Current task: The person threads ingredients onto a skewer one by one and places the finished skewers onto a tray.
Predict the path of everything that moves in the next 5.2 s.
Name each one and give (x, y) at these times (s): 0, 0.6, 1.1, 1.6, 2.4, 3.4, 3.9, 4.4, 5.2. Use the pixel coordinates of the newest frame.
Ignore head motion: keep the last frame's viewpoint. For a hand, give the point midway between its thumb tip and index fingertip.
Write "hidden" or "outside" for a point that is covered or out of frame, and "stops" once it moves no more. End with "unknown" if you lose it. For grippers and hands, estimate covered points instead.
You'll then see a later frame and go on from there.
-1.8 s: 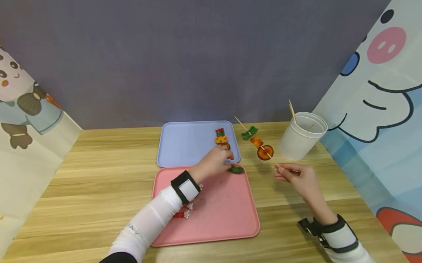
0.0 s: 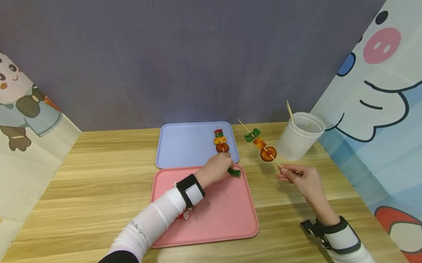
wooden skewer with mushroom and orange piece: (261, 146) (259, 144) (251, 142) (242, 139) (225, 140) (218, 147) stops
green toy vegetable piece: (252, 135) (250, 134) (242, 131) (232, 129) (214, 131) (205, 140) stops
green toy vegetable piece: (234, 172) (233, 173) (226, 168) (217, 154) (195, 132) (180, 121) (183, 122) (185, 123) (186, 124)
left hand: (232, 174) (232, 175) (227, 171) (216, 157) (195, 136) (179, 126) (182, 126) (184, 128) (186, 128)
right hand: (286, 170) (283, 168) (276, 165) (268, 162) (253, 161) (248, 168) stops

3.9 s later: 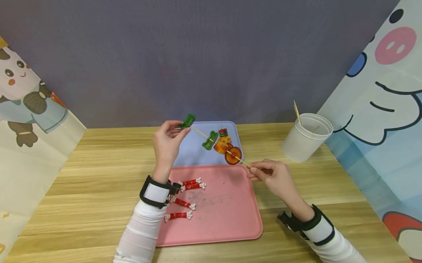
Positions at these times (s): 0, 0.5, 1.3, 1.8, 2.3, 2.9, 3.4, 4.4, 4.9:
green toy vegetable piece: (188, 121) (190, 123) (191, 123) (192, 124) (193, 125) (194, 126) (195, 128) (197, 131) (206, 138)
left hand: (186, 126) (189, 127) (191, 128) (192, 128) (193, 129) (194, 130) (196, 131) (196, 135) (203, 140)

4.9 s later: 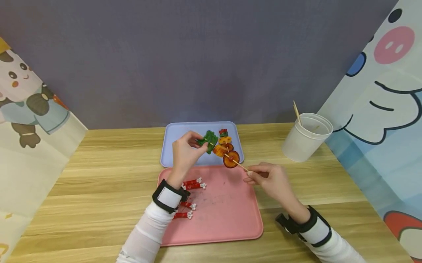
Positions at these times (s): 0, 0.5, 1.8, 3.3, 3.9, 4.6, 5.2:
wooden skewer with mushroom and orange piece: (222, 152) (221, 150) (215, 148) stops
green toy vegetable piece: (211, 145) (211, 143) (212, 136) stops
green toy vegetable piece: (206, 138) (208, 136) (211, 132) stops
left hand: (204, 140) (207, 140) (177, 139) (153, 143) (153, 143) (169, 144) (177, 138)
right hand: (250, 173) (248, 172) (224, 168) (217, 162) (216, 162) (279, 132) (321, 126)

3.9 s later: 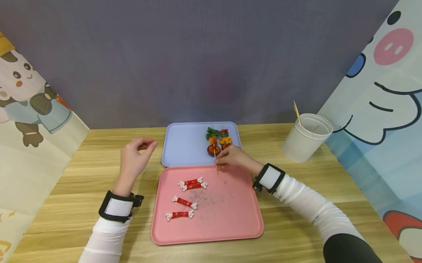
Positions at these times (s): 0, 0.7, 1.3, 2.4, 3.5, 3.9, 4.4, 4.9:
wooden skewer: hidden (316, 129) hidden (317, 132) (328, 130) (326, 138) (304, 135) (251, 143)
left hand: (155, 142) (171, 143) (178, 138) (183, 136) (190, 133) (195, 133) (205, 133) (224, 142)
right hand: (217, 162) (279, 132) (321, 126) (332, 126) (355, 127) (359, 131) (314, 130) (278, 129)

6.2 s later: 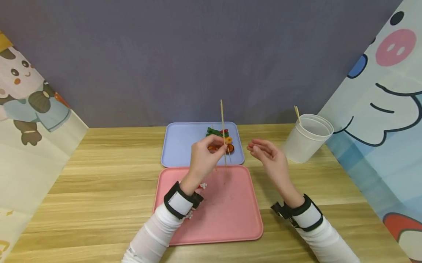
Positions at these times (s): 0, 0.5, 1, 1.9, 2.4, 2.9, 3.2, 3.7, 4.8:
wooden skewer: (224, 134) (220, 139) (224, 142) (239, 146) (245, 148) (245, 148) (246, 149) (239, 152) (226, 151)
red toy meat piece with white ends: (191, 182) (191, 182) (191, 182) (191, 182) (191, 182) (191, 183) (191, 181) (190, 156) (188, 129)
left hand: (228, 144) (228, 142) (232, 146) (201, 164) (188, 181) (187, 184) (186, 182) (185, 158) (184, 133)
right hand: (256, 144) (252, 166) (251, 174) (270, 172) (277, 173) (277, 173) (279, 173) (274, 174) (262, 173)

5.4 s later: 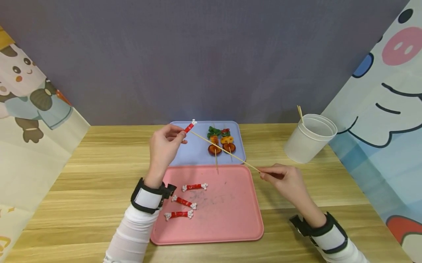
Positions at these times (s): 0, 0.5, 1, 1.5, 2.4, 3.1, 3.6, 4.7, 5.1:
wooden skewer: (226, 151) (226, 151) (226, 151) (222, 150) (216, 146) (216, 146) (217, 143) (247, 146) (253, 147)
red toy meat piece with white ends: (189, 128) (191, 127) (194, 128) (204, 135) (226, 154) (232, 160) (233, 157) (261, 161) (266, 161)
left hand: (185, 132) (188, 132) (191, 133) (203, 141) (223, 158) (229, 165) (231, 162) (197, 177) (193, 187)
right hand: (262, 174) (261, 174) (261, 175) (256, 175) (245, 173) (244, 173) (245, 171) (274, 171) (279, 173)

